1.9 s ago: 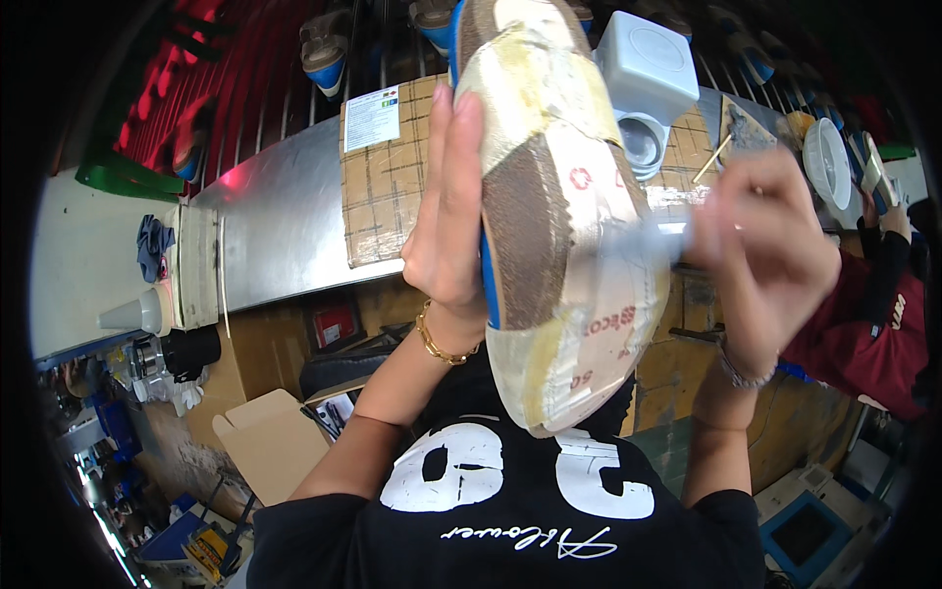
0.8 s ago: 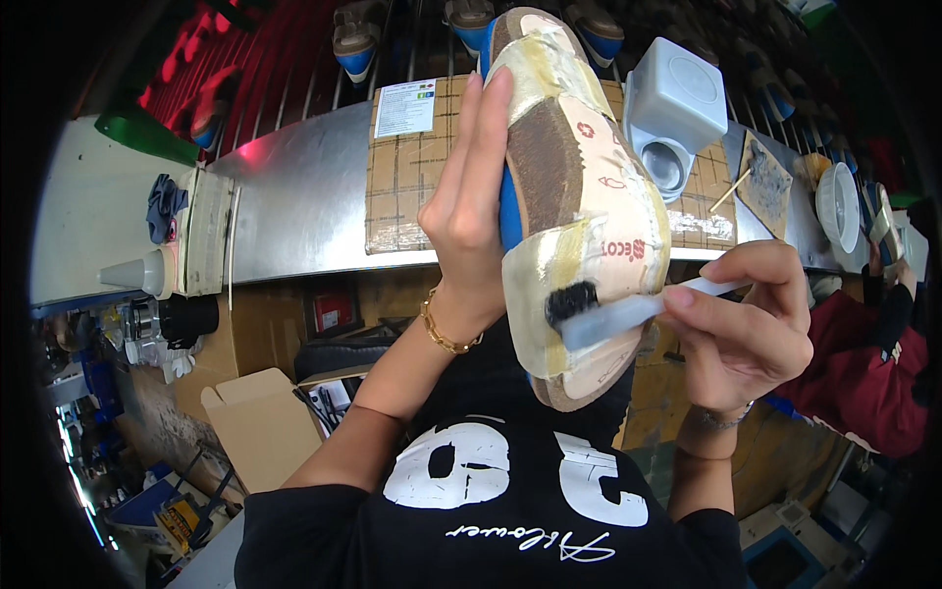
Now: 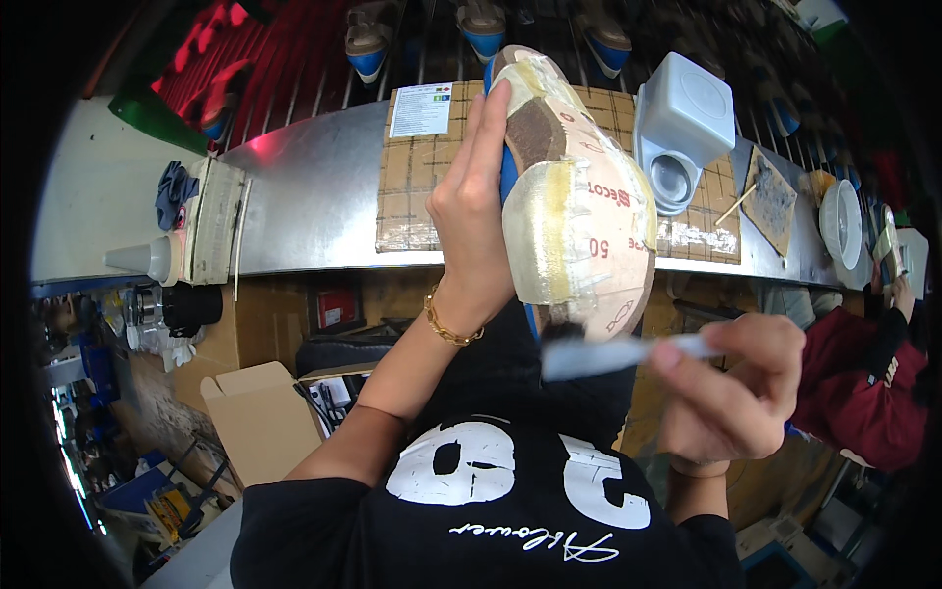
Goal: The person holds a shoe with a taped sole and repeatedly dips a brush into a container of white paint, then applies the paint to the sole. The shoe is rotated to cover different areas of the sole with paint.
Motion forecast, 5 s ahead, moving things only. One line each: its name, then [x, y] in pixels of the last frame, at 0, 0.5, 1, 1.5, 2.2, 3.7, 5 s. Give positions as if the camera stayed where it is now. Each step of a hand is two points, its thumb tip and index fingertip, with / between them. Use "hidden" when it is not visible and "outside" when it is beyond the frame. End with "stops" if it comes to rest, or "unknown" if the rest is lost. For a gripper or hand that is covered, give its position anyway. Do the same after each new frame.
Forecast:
cork-soled sandal with cream straps on blue last: [571, 206] [553, 220] [539, 232] [537, 241] [475, 208] [643, 238] [599, 231]
white-handled brush with black bristles: [633, 353] [618, 381] [643, 320] [642, 311] [689, 200] [706, 255] [676, 194]
left hand: [562, 176]/[501, 81] [548, 181]/[519, 103] [554, 184]/[531, 109] [559, 187]/[533, 109] [385, 122]/[537, 115] [582, 196]/[658, 202] [503, 105]/[622, 126]
right hand: [650, 362]/[662, 342] [629, 366]/[637, 350] [646, 342]/[664, 322] [649, 326]/[664, 301] [705, 204]/[706, 203] [714, 266]/[739, 233] [698, 215]/[709, 187]

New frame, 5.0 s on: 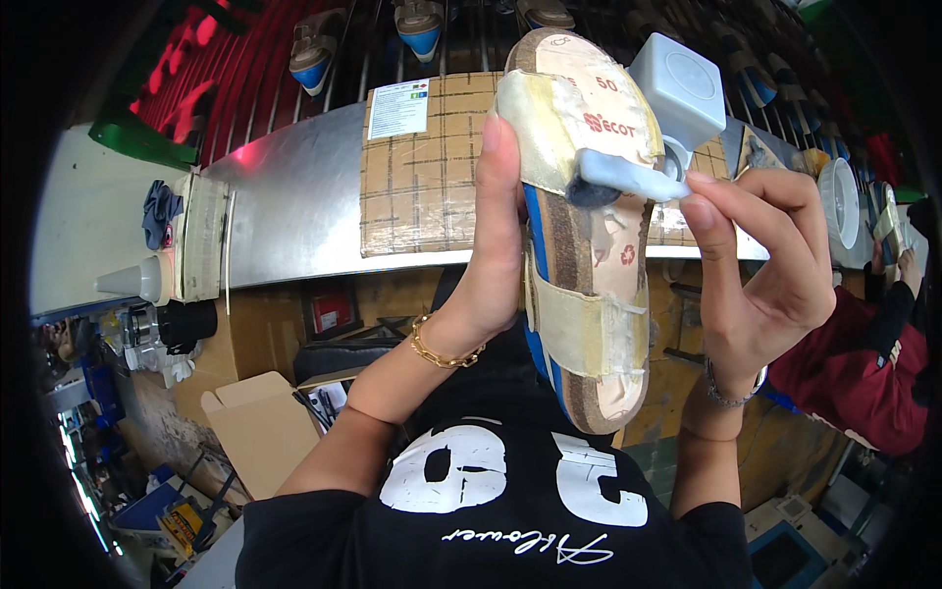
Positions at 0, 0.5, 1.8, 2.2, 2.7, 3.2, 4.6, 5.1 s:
cork-soled sandal with cream straps on blue last: [581, 228] [583, 241] [468, 201] [477, 199] [518, 235] [538, 235] [215, 94] [214, 104]
cork-soled sandal with cream straps on blue last: [312, 53] [312, 53] [312, 53] [312, 53] [312, 53] [312, 53] [312, 53] [230, 44]
white-handled brush with black bristles: [662, 184] [662, 255] [633, 290] [638, 297] [620, 385] [613, 346] [687, 196] [668, 187]
left hand: [465, 102]/[603, 113] [402, 112]/[616, 112] [304, 133]/[444, 63] [322, 114]/[461, 62] [402, 83]/[556, 80] [424, 81]/[562, 83] [201, 102]/[218, 92] [299, 64]/[271, 66]
right hand: [688, 206]/[699, 176] [678, 261]/[687, 228] [652, 294]/[658, 261] [639, 319]/[655, 283] [623, 363]/[635, 334] [619, 354]/[628, 322] [674, 201]/[676, 191] [674, 197]/[659, 189]

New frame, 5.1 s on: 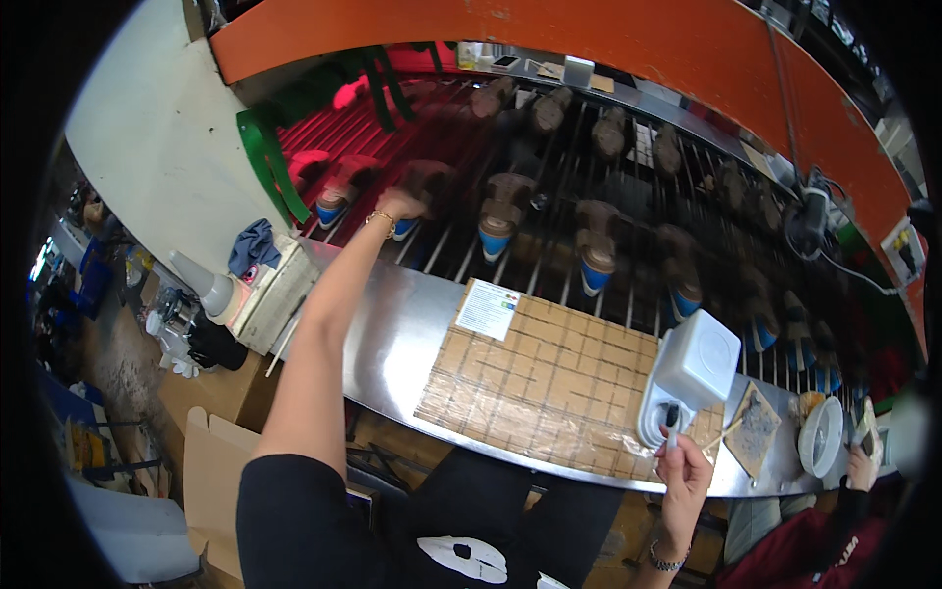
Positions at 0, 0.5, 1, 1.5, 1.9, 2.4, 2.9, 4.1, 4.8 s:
cork-soled sandal with cream straps on blue last: [417, 196] [451, 261] [539, 370] [557, 462] [619, 485] [620, 497] [624, 495] [617, 477] [604, 476]
white-handled brush with black bristles: [671, 439] [682, 432] [682, 438] [718, 437] [693, 472] [710, 477] [683, 512] [667, 507] [682, 460]
left hand: [425, 200]/[402, 181] [360, 219]/[442, 218] [394, 391]/[440, 274] [559, 441]/[538, 379] [595, 465]/[599, 404] [583, 480]/[606, 441] [586, 471]/[587, 404] [585, 434]/[598, 404] [595, 428]/[586, 372]
right hand: [672, 448]/[663, 439] [695, 451]/[702, 438] [691, 450]/[695, 441] [722, 453]/[727, 442] [699, 484]/[715, 468] [722, 489]/[737, 475] [695, 521]/[708, 501] [678, 518]/[695, 497] [683, 491]/[696, 474]

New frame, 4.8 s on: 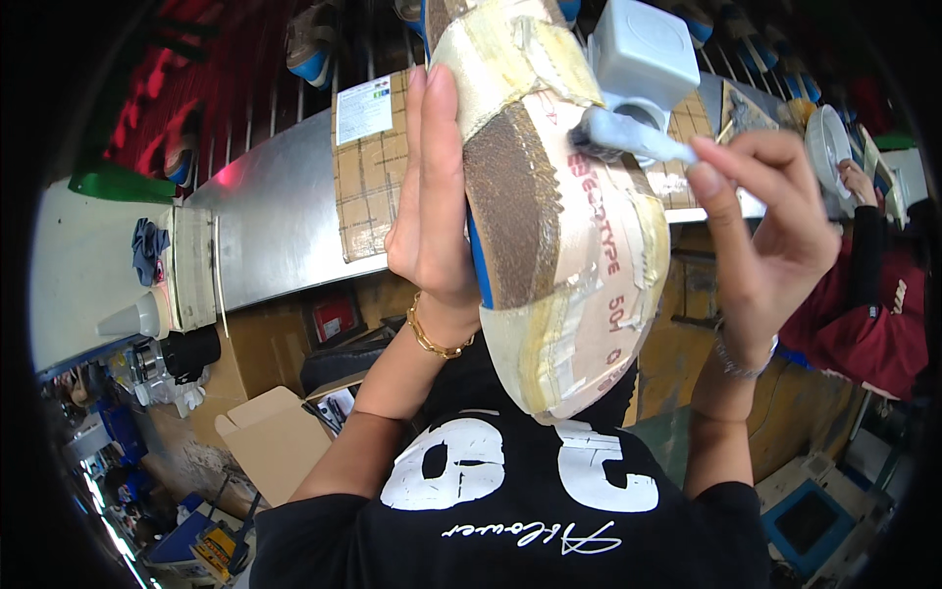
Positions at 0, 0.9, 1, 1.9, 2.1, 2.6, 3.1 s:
cork-soled sandal with cream straps on blue last: [548, 206] [539, 196] [541, 198] [542, 199] [530, 190] [518, 199] [499, 223]
white-handled brush with black bristles: [670, 150] [629, 295] [627, 309] [643, 313] [633, 293] [600, 341] [625, 357]
left hand: [518, 154]/[430, 75] [529, 142]/[431, 57] [530, 148]/[441, 59] [538, 171]/[442, 61] [525, 162]/[425, 63] [500, 168]/[460, 80] [509, 168]/[470, 87]
right hand: [696, 201]/[702, 165] [637, 301]/[647, 269] [635, 311]/[642, 286] [654, 323]/[664, 278] [647, 319]/[654, 288] [620, 338]/[623, 317] [634, 327]/[646, 306]

